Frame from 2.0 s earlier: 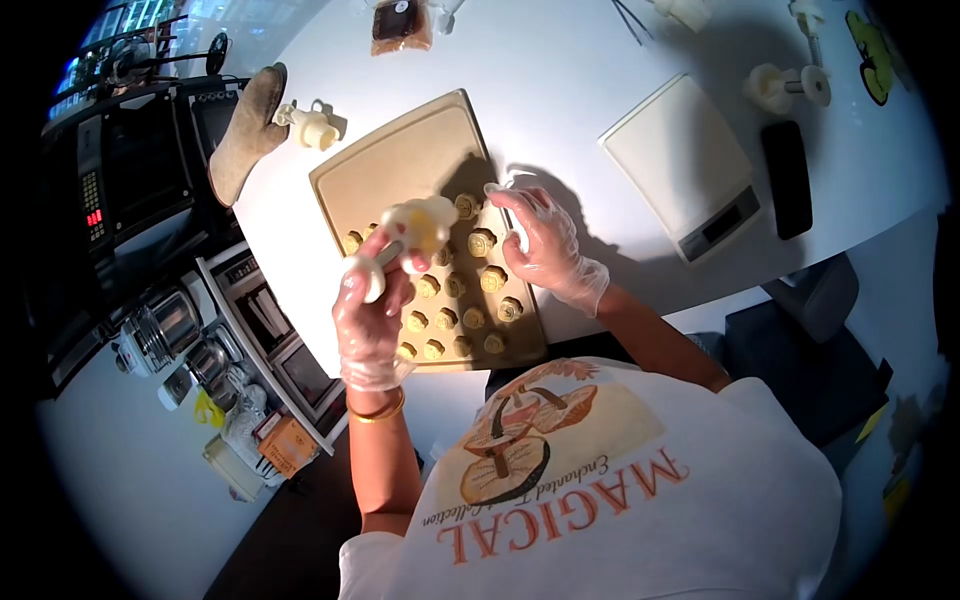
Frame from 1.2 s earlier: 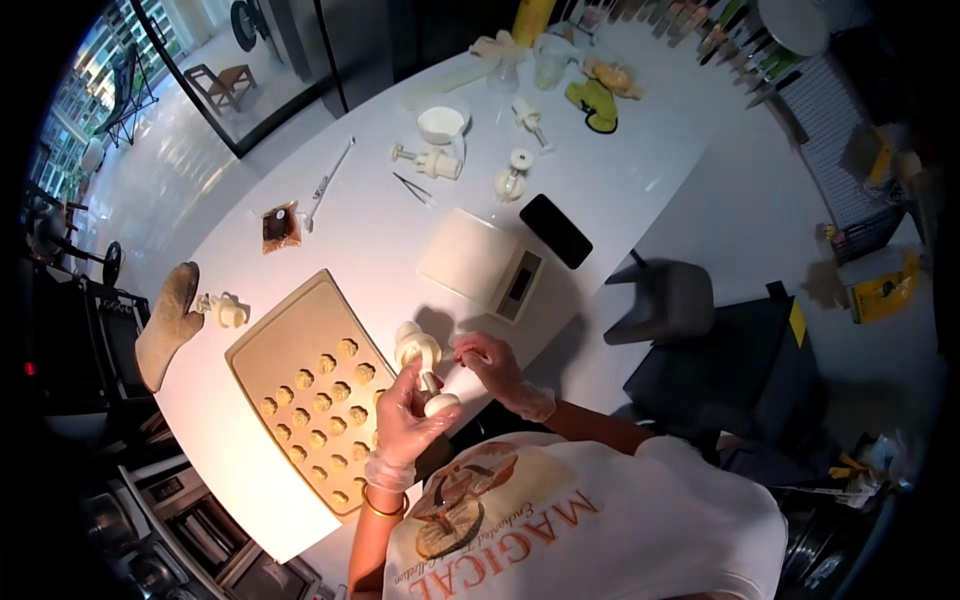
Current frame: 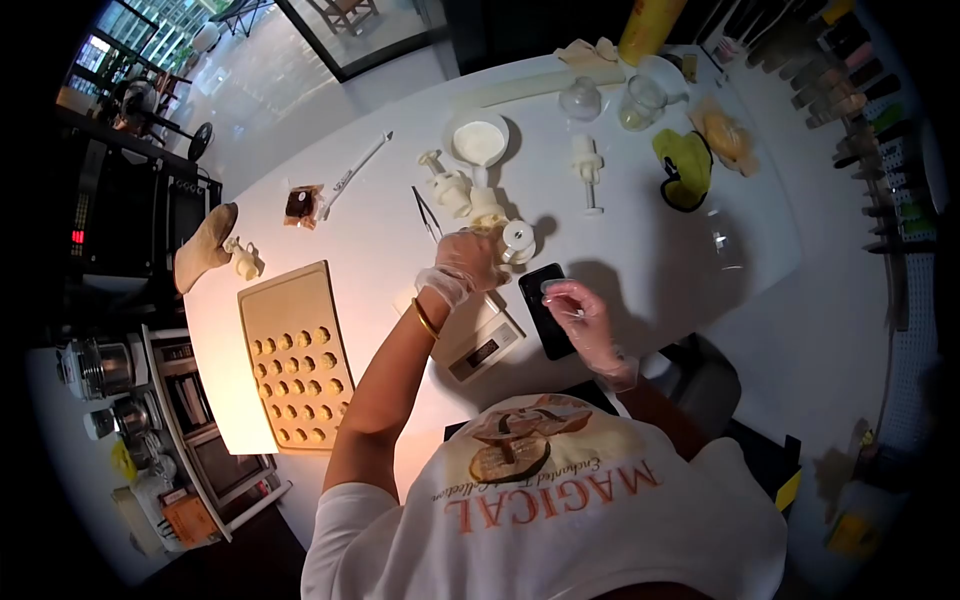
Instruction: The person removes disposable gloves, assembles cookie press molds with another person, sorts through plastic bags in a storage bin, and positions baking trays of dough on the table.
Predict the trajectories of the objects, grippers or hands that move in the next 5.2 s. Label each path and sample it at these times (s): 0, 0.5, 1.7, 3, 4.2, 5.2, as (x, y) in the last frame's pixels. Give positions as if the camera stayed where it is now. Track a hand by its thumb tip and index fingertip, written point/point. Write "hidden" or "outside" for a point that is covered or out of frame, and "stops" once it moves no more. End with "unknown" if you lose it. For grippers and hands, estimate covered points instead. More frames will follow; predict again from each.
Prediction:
cream cookie press with round mold: (485, 208) (470, 229) stops
white cookie press with square mold: (586, 163) (586, 163) (586, 163) (586, 163) (610, 176) (556, 221)
clear disposable gloves: hidden hidden (626, 396) (658, 257) (627, 266) (627, 266)
left hand: (505, 279)/(494, 230) (426, 267)/(432, 257) (615, 415)/(621, 387) (647, 225)/(642, 227) (585, 331)/(581, 318) (469, 533)/(432, 546)
right hand: (549, 302)/(549, 292) (435, 360)/(437, 348) (643, 449)/(640, 440) (671, 284)/(664, 267) (604, 200)/(606, 150) (528, 192)/(526, 172)

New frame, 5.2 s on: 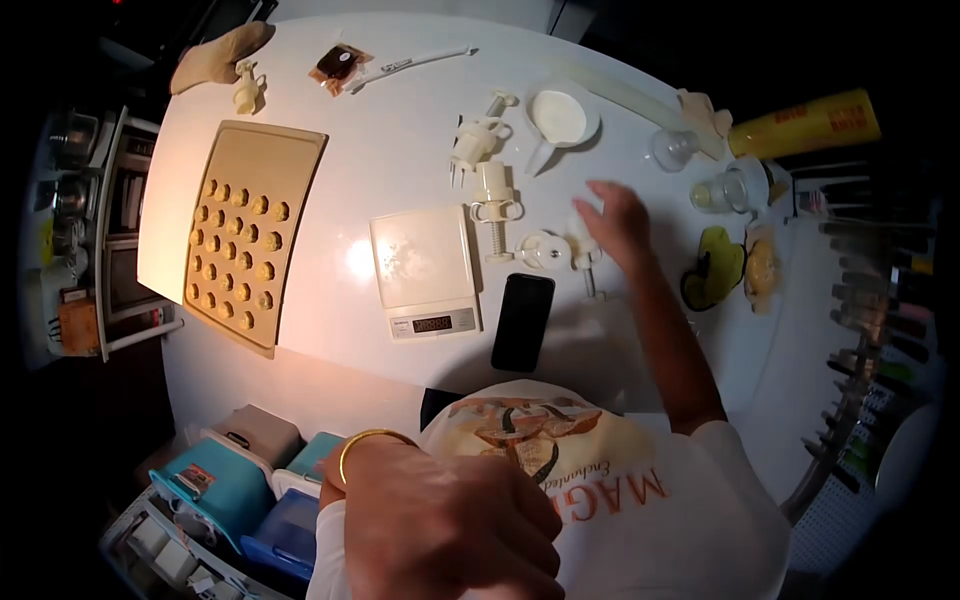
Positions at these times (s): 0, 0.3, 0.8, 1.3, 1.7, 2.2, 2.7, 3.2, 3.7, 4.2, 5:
cream cookie press with round mold: (495, 199) (495, 199) (495, 199) (495, 199) (495, 199) (486, 207) (496, 230) (549, 193) (540, 215) stops
small cream cookie press: (246, 90) (246, 90) (246, 90) (246, 90) (246, 90) (246, 90) (246, 90) (246, 90) (246, 90) (244, 76) (596, 400)
large white cookie press with flower mold: (478, 138) (466, 145) (478, 115) (530, 117) (553, 131) (634, 128) (644, 154) (701, 182) (716, 255) (677, 345) (617, 375)
right hand: (579, 205)/(590, 184) (487, 134)/(454, 127) (491, 114)/(464, 98) (506, 138)/(512, 89) (540, 153)/(558, 103) (612, 151)/(638, 109) (625, 184)/(650, 135) (680, 203)/(712, 165) (709, 273)/(741, 242) (652, 331)/(695, 325) (641, 380)/(616, 365)

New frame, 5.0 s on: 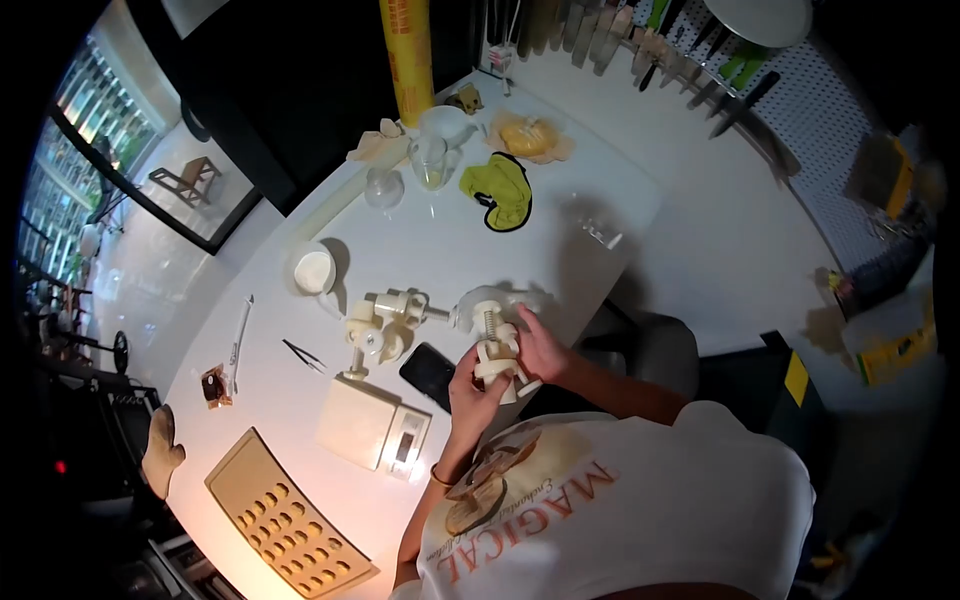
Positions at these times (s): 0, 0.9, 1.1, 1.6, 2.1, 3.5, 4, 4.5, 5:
small cream cookie press: (494, 364) (602, 196) stops
large white cookie press with flower mold: (498, 333) (586, 172) (580, 159) (583, 167) stops
white cookie press with round knob: (382, 342) (382, 342) (382, 342) (367, 344) (339, 270) (510, 169) (467, 249) (427, 280) (436, 279)
white cookie press with square mold: (405, 307) (405, 307) (405, 307) (397, 303) (480, 160) (497, 154) (454, 231) (447, 262) (435, 253)
white bowl: (446, 126) (446, 126) (446, 126) (446, 126) (446, 126) (490, 146) (449, 234) (438, 262) (436, 249)
left hand: (510, 374)/(493, 346) (542, 335)/(526, 319) (463, 378)/(442, 375) (378, 333)/(362, 336) (359, 228)/(349, 228) (523, 188)/(510, 153) (480, 267)/(459, 244) (453, 301)/(442, 283) (455, 301)/(444, 281)
right hand: (511, 315)/(488, 331) (585, 183)/(586, 169) (580, 177)/(586, 154) (434, 324)/(417, 299) (504, 160)/(500, 152) (523, 158)/(509, 134) (488, 249)/(473, 215) (480, 270)/(466, 251) (463, 256)/(449, 236)

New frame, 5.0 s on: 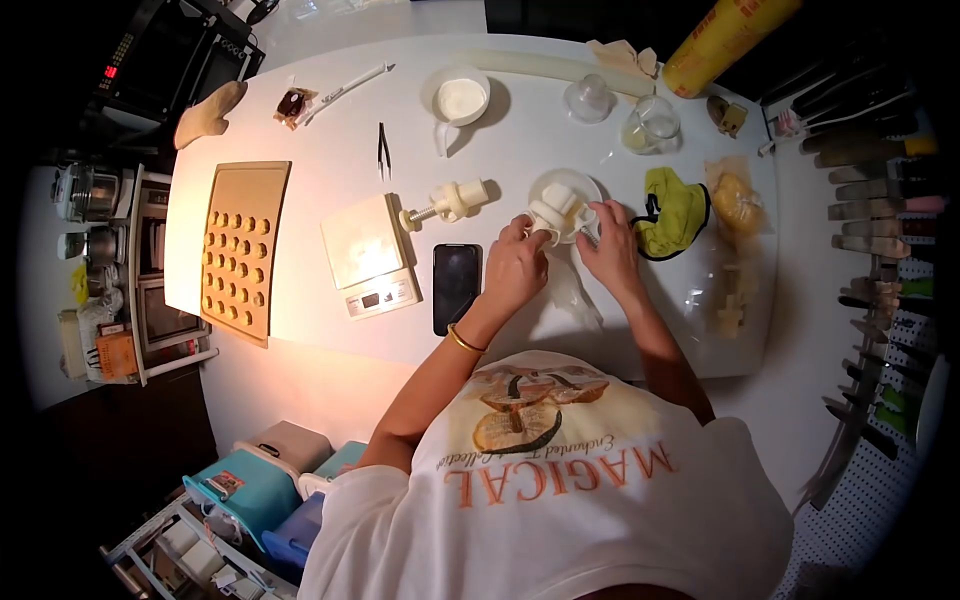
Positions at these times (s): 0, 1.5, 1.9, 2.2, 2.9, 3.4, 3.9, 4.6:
cream cookie press with round mold: (453, 201) (552, 181) (540, 176) (545, 175) (607, 172) (617, 193) (614, 209) (586, 169)
white cookie press with round knob: (545, 222) (541, 228) (540, 229) (547, 230) (544, 202) (500, 180) (537, 220) (511, 183)
white cookie press with square mold: (567, 204) (581, 196) (581, 215) (585, 214) (599, 213) stops
left hand: (536, 258)/(546, 235) (555, 158)/(570, 139) (539, 257)/(524, 222) (557, 258)/(542, 221) (566, 223)/(538, 182) (531, 199)/(516, 170) (567, 238)/(536, 194) (542, 185)/(524, 171)
right hand: (584, 234)/(594, 206) (597, 222)/(603, 197) (584, 236)/(598, 211) (572, 200)/(582, 165) (612, 148)/(625, 130) (597, 199)/(623, 184) (614, 207)/(623, 201) (588, 167)/(600, 168)

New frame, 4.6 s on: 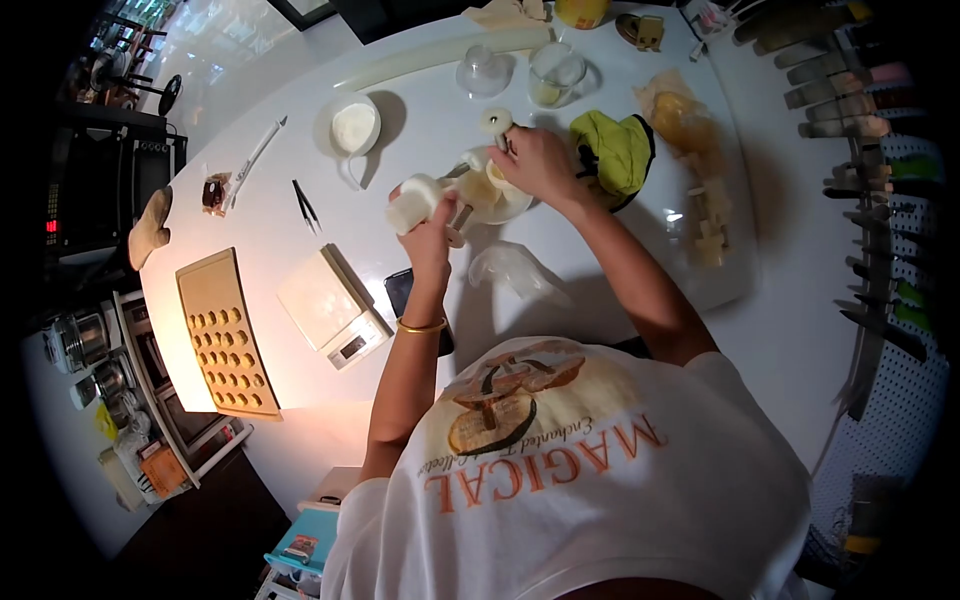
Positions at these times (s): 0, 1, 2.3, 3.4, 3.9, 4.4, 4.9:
cream cookie press with round mold: (499, 150) (507, 191) (563, 143) (523, 155) (517, 153) (515, 159) (487, 228)
white cookie press with round knob: (418, 204) (413, 230) (462, 191) (479, 171) (480, 175) (473, 178) (450, 232)
left hand: (448, 194)/(428, 185) (424, 219)/(430, 207) (477, 204)/(457, 154) (496, 187)/(478, 161) (490, 193)/(462, 167) (482, 197)/(449, 171) (400, 355)/(403, 352)
right hand: (493, 154)/(508, 147) (545, 182)/(545, 174) (555, 169)/(571, 140) (514, 179)/(536, 160) (514, 188)/(540, 153) (520, 171)/(539, 143) (480, 378)/(468, 375)

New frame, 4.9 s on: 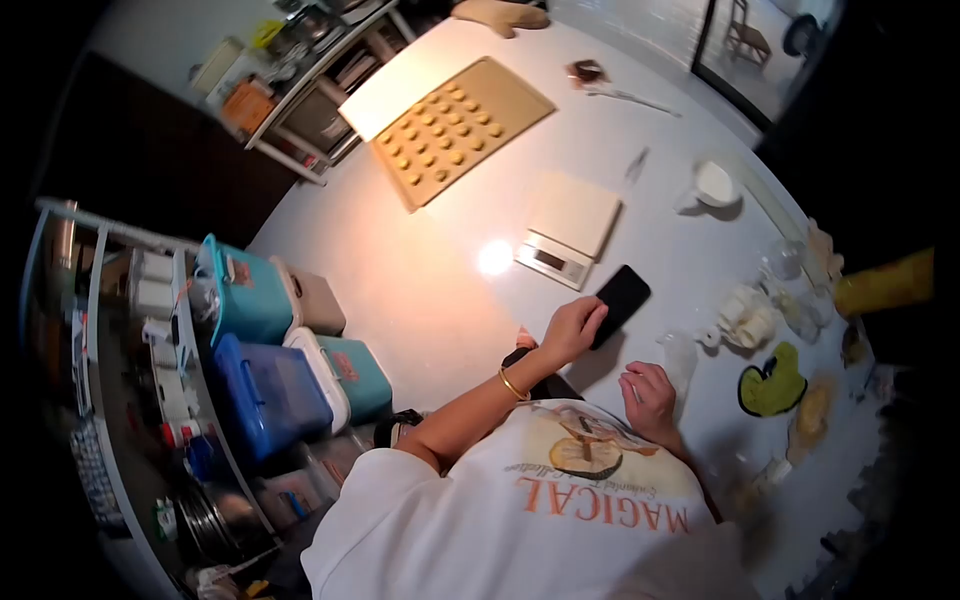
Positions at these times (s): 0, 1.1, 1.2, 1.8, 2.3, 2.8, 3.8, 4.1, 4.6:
white handled cup of flour: (715, 184) (725, 198) (715, 194) (296, 157) (196, 267) (189, 261) (183, 251) (182, 254) (182, 234)
teal storage bin: (243, 292) (243, 292) (243, 292) (243, 292) (225, 293) (229, 298) (234, 263) stops
white plastic bag with red print: hidden hidden hidden hidden hidden (193, 268) (189, 239) (202, 245) (204, 235)
left hand: (609, 309)/(607, 310) (382, 254)/(387, 245) (374, 248)/(381, 240) (265, 191)/(262, 188) (221, 243)/(224, 243) (199, 257)/(203, 251) (192, 252)/(195, 252) (190, 252)/(195, 256) (187, 237)/(189, 247)
right hand: (629, 384)/(632, 373) (717, 218)/(725, 216) (717, 189)/(723, 192) (301, 156)/(302, 156) (211, 250)/(213, 248) (217, 266)/(208, 268) (193, 243)/(193, 239) (211, 245)/(211, 244) (197, 233)/(201, 231)

